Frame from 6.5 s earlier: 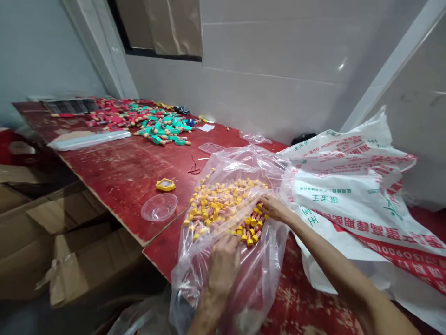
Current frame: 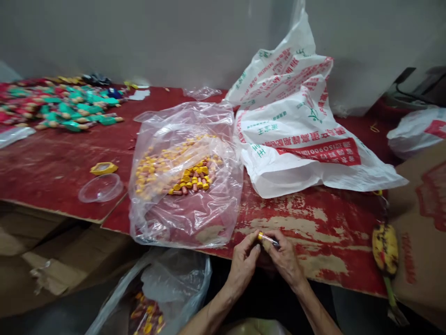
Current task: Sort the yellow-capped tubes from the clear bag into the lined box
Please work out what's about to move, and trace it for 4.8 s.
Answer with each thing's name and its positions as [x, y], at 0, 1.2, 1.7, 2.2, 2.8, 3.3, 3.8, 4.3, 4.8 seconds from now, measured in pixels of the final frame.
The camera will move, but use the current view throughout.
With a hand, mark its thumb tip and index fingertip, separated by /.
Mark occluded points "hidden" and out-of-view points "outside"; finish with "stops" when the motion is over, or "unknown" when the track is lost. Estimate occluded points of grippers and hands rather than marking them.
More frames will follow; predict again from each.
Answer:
yellow-capped tube: [263, 238] [290, 219] stops
yellow-capped tube: hidden [203, 191] [210, 196] [212, 194] [211, 197] [264, 226] [275, 235] [272, 238] [267, 220]
clear plastic tube sleeve: [272, 242] [301, 226] stops
clear plastic tube sleeve: hidden hidden hidden hidden [288, 191] [287, 226] [288, 239] [278, 242] [279, 230]
left hand: [262, 246]/[265, 231] [205, 192]/[202, 186] [210, 198]/[216, 196] [211, 197]/[217, 195] [214, 201]/[212, 195] [260, 231]/[256, 223] [270, 238]/[264, 231] [267, 240]/[271, 234] [192, 187]/[194, 188]
right hand: [264, 240]/[261, 237] [287, 185]/[283, 180] unknown

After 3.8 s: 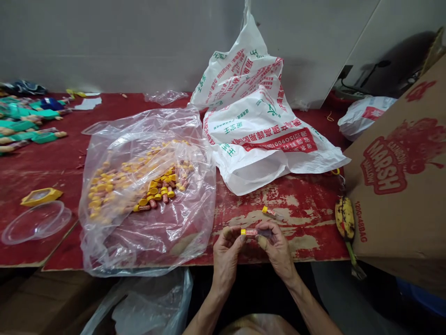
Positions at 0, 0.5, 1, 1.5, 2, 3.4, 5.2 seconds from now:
yellow-capped tube: [249, 232] [239, 236] [234, 221] [244, 208] stops
yellow-capped tube: hidden hidden hidden hidden [158, 204] [232, 226] [241, 204]
clear plastic tube sleeve: [263, 233] [255, 237] [255, 226] [254, 215] [254, 215] [254, 215] hidden
clear plastic tube sleeve: hidden hidden hidden hidden [250, 183] [241, 228] [249, 215]
left hand: [245, 236]/[241, 230] [243, 238]/[248, 231] [159, 200]/[162, 201] [164, 199]/[168, 195] [164, 203]/[162, 201] [223, 228]/[229, 223] unknown
right hand: [258, 236]/[259, 229] [250, 239]/[246, 233] [252, 222]/[247, 214] [235, 170]/[236, 173] [245, 190]/[243, 177] [239, 231]/[233, 222] [239, 181]/[240, 177]

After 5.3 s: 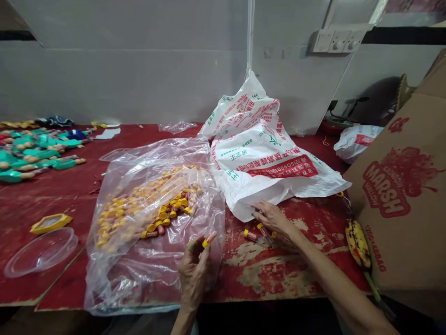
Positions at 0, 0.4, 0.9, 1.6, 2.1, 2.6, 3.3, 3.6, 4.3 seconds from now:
yellow-capped tube: [209, 239] [240, 252] [248, 261] [248, 236] [253, 229] stops
yellow-capped tube: hidden hidden hidden hidden [194, 234] [195, 237] [241, 252] [257, 254] [263, 263]
clear plastic tube sleeve: [256, 210] [255, 248] [257, 266] [258, 245] [259, 232] [259, 232] hidden hidden hidden
clear plastic tube sleeve: hidden hidden hidden hidden hidden hidden [264, 237] [277, 245] [270, 266]
left hand: [210, 243]/[204, 236] [236, 259]/[237, 253] [242, 269]/[242, 251] [192, 210]/[192, 211] [193, 232]/[190, 231] [194, 238]/[188, 234] [243, 256]/[236, 249] [256, 258]/[249, 252] [257, 268]/[262, 258]
right hand: [253, 212]/[250, 207] [260, 255]/[250, 244] [254, 268]/[245, 262] [255, 241]/[250, 230] unknown

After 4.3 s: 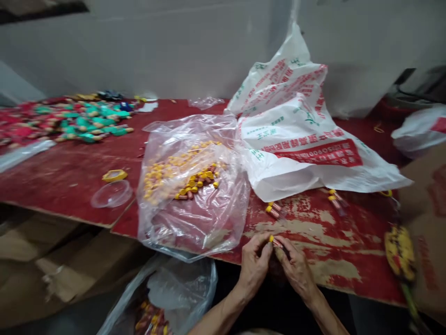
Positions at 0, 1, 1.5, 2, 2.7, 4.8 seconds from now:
yellow-capped tube: [275, 242] [317, 194] stops
yellow-capped tube: hidden hidden [210, 188] [252, 218] [270, 234] [262, 220]
clear plastic tube sleeve: [282, 247] [293, 232] [298, 225] [298, 225] [298, 225] hidden
clear plastic tube sleeve: hidden hidden hidden [291, 216] [278, 238] [270, 224]
left hand: [272, 245]/[278, 238] [214, 187]/[216, 186] [208, 190]/[210, 185] [247, 221]/[245, 214] [268, 241]/[270, 229] [243, 234]/[240, 230]

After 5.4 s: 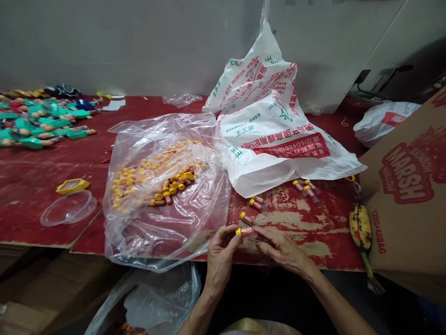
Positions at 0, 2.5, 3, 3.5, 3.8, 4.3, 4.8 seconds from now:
yellow-capped tube: [244, 231] [289, 185] stops
yellow-capped tube: hidden hidden hidden [206, 217] [223, 214] [232, 222] [240, 229]
clear plastic tube sleeve: hidden hidden hidden hidden [257, 197] [233, 230] [255, 225]

